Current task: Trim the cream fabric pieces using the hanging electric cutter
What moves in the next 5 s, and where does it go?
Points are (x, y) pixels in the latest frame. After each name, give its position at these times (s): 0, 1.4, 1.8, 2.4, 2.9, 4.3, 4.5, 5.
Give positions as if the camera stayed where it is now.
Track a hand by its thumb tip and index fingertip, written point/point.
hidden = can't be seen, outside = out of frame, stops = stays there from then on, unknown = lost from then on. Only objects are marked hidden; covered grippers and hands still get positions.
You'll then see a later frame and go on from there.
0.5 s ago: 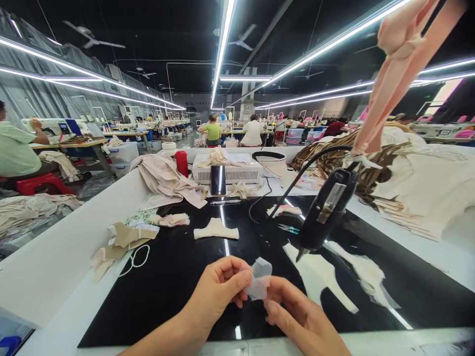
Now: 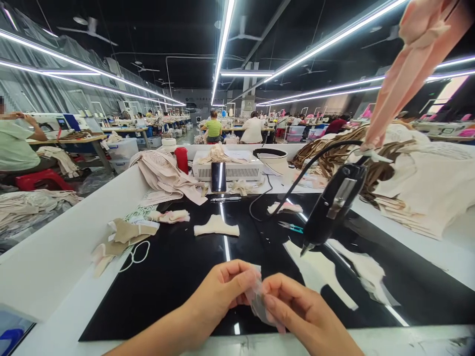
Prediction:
translucent white mesh fabric piece: (260, 300) (267, 278) (264, 275) (264, 300) (270, 293) (247, 276) stops
left hand: (260, 272)/(259, 287) (252, 265)/(242, 267) (249, 265)/(240, 264) (260, 301)/(259, 293) (276, 313)/(266, 289) (235, 273)/(234, 276) (236, 276)/(235, 280) (236, 278)/(234, 283)
right hand: (261, 292)/(263, 309) (291, 283)/(292, 294) (293, 280)/(296, 290) (269, 318)/(265, 284) (276, 280)/(270, 291) (260, 278)/(251, 276) stops

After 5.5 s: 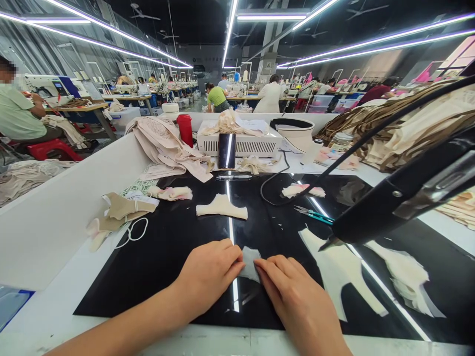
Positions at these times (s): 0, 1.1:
left hand: (239, 263)/(236, 266) (258, 278)/(260, 267)

